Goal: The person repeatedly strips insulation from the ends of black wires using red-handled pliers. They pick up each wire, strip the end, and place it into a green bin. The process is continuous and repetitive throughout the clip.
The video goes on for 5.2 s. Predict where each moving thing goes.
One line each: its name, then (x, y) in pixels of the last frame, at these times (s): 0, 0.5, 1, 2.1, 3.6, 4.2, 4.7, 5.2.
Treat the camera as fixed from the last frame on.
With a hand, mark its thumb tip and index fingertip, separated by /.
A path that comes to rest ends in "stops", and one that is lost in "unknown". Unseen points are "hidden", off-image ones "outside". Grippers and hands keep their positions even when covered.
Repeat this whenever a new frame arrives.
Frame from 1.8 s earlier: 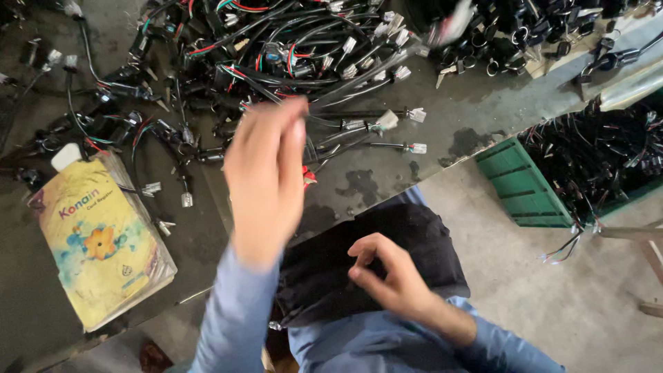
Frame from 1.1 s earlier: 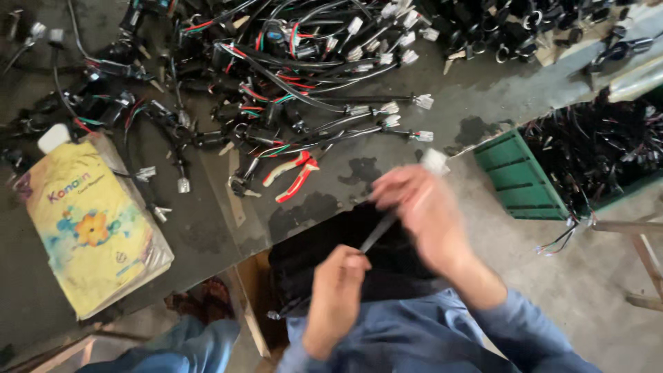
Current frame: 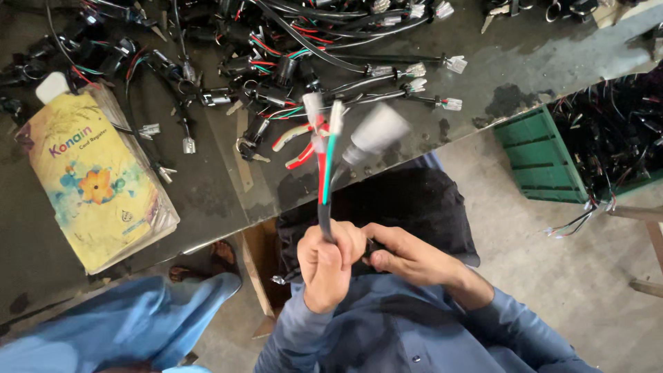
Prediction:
red-handled pliers: (313, 137) (313, 137) (313, 137) (313, 137) (366, 236) (370, 232) (370, 244) (339, 204)
black wired ignition switch: (324, 212) (307, 187) (316, 192) (307, 221) (340, 180) (331, 181) (311, 237) (562, 57)
left hand: (323, 255)/(343, 259) (347, 229)/(344, 215) (358, 235)/(348, 218) (372, 252)/(373, 242) (373, 242)/(362, 234) (381, 242)/(368, 231) (375, 242)/(370, 223) (350, 214)/(334, 205)
right hand: (370, 259)/(359, 253) (369, 244)/(363, 230) (372, 247)/(363, 230) (372, 257)/(374, 258) (390, 228)/(386, 208) (390, 227)/(392, 204) (392, 272)/(388, 245) (519, 118)/(541, 93)

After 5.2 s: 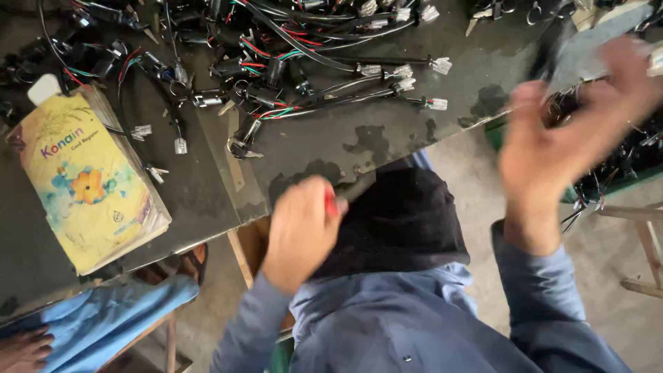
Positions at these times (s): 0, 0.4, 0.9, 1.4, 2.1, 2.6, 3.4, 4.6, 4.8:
red-handled pliers: (334, 202) (320, 121) stops
black wired ignition switch: hidden (323, 57) (381, 217) (376, 232) (395, 239) (389, 231) (297, 199) (305, 189) (298, 198)
left hand: (344, 212)/(328, 203) (329, 59)/(319, 50) (369, 229)/(371, 229) (379, 240)/(379, 239) (396, 241)/(399, 239) (393, 237)/(389, 228) (304, 216)/(325, 221) (357, 225)/(340, 201) (362, 231)/(346, 208)
right hand: (508, 117)/(529, 92) (365, 240)/(367, 222) (407, 199)/(397, 197) (391, 222)/(384, 225) (388, 239)/(397, 226) (402, 219)/(414, 213) (362, 240)/(366, 217) (370, 236)/(365, 213) (368, 237)/(366, 212)

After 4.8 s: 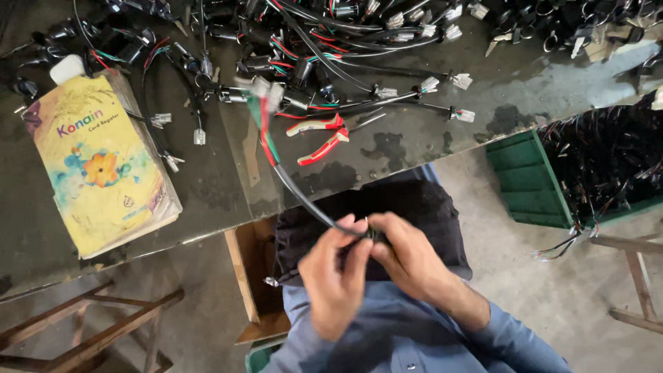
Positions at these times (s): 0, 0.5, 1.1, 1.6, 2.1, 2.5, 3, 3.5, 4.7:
red-handled pliers: (335, 131) (335, 131) (335, 131) (355, 245) (372, 230) (364, 236) (369, 233) (366, 227) (343, 118)
black wired ignition switch: (307, 202) (306, 214) (376, 182) (365, 169) (337, 187) (336, 181) (334, 182) (336, 200) hidden
black wired ignition switch: (322, 57) (322, 57) (322, 57) (322, 57) (322, 57) (322, 57) (322, 57) (322, 57) (385, 182)
left hand: (371, 238)/(356, 215) (371, 240)/(373, 224) (374, 224)/(359, 184) (367, 255)/(362, 244) (381, 243)/(374, 231) (372, 246)/(361, 236) (381, 237)/(369, 230) (375, 239)/(364, 227) (352, 201)/(357, 195)
right hand: (373, 245)/(372, 220) (372, 244)/(376, 226) (403, 238)/(396, 216) (397, 229)/(392, 209) (388, 235)/(381, 207) (384, 228)/(381, 207) (383, 225)/(389, 206) (384, 240)/(387, 221) (426, 210)/(412, 193)

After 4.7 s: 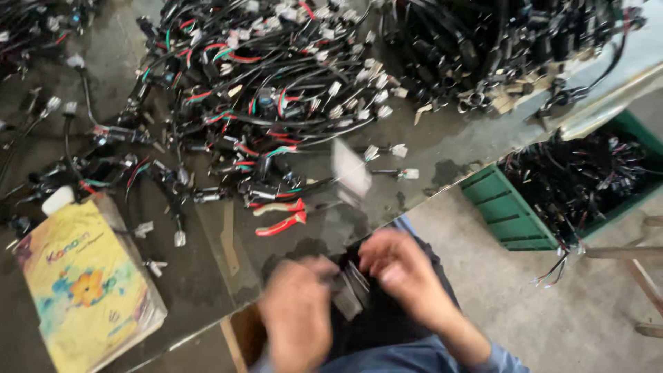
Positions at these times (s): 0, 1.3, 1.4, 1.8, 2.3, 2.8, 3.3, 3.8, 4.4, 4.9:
red-handled pliers: (293, 213) (293, 213) (293, 213) (293, 213) (293, 213) (293, 213) (293, 213) (306, 217) (359, 297) (349, 299)
black wired ignition switch: (337, 254) (300, 271) (304, 269) (304, 258) (313, 262) (294, 284) (340, 271) (350, 250) (339, 240) (341, 235)
left hand: (316, 276)/(320, 270) (324, 292)/(314, 274) (337, 297)/(326, 277) (344, 298)/(328, 274) (350, 313)/(336, 293) (350, 313)/(349, 297) (357, 312)/(343, 285) (312, 233)/(289, 214) (364, 306)/(355, 291) (350, 311)/(341, 292)
right hand: (383, 270)/(370, 257) (348, 313)/(345, 304) (347, 312)/(345, 297) (348, 317)/(346, 293) (351, 315)/(349, 291) (353, 319)/(358, 304) (371, 316)/(361, 302) (361, 294)/(358, 278) (376, 298)/(365, 274) (369, 295)/(366, 276)

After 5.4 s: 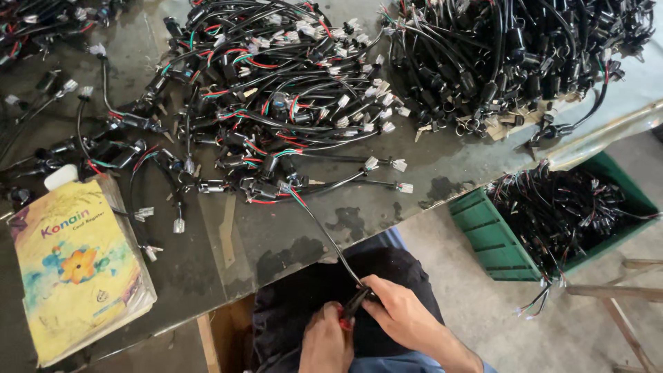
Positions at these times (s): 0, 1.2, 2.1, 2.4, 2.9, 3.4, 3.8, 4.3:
red-handled pliers: (348, 314) (347, 307) (292, 236) stops
black wired ignition switch: (337, 251) (337, 270) hidden hidden hidden hidden hidden hidden
black wired ignition switch: (324, 189) (324, 189) (338, 198) (309, 139) (280, 199) (289, 194) (275, 195) (114, 335)
left hand: (349, 324)/(339, 309) (356, 319)/(346, 305) (332, 204)/(329, 197) (298, 165)/(297, 157) (268, 222)/(265, 211) (285, 218)/(281, 200) (251, 200)/(261, 206) (65, 367)/(126, 325)
right hand: (366, 306)/(364, 289) (364, 309)/(368, 296) (345, 344)/(349, 336) (361, 324)/(365, 319) (331, 272)/(335, 237) (288, 242)/(286, 208) (285, 239)/(286, 202) (290, 223)/(288, 194)

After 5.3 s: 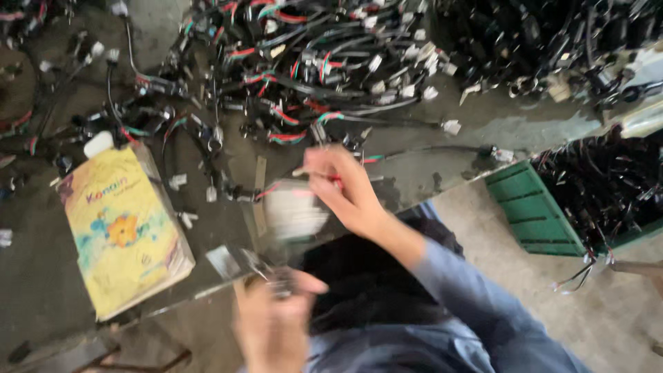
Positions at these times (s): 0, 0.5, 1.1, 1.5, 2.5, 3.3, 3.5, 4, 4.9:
red-handled pliers: (321, 178) (321, 178) (321, 178) (321, 178) (321, 178) (321, 178) (321, 178) (349, 261) (384, 291)
black wired ignition switch: (283, 267) (406, 260) (300, 264) (317, 238) (321, 268) (384, 241) (394, 211) (372, 219) (353, 236)
left hand: (290, 287)/(304, 282) (386, 288)/(391, 281) (308, 281)/(332, 292) (350, 271)/(350, 263) (376, 293)/(376, 275) (378, 264)/(362, 230) (356, 202)/(342, 174) (356, 280)/(350, 264) (388, 300)/(375, 286)
right hand: (319, 186)/(310, 169) (393, 263)/(383, 263) (365, 314)/(371, 306) (373, 289)/(367, 285) (379, 299)/(379, 280) (418, 292)/(410, 280) (403, 266)/(406, 248) (404, 284)/(404, 259) (403, 284)/(400, 261)

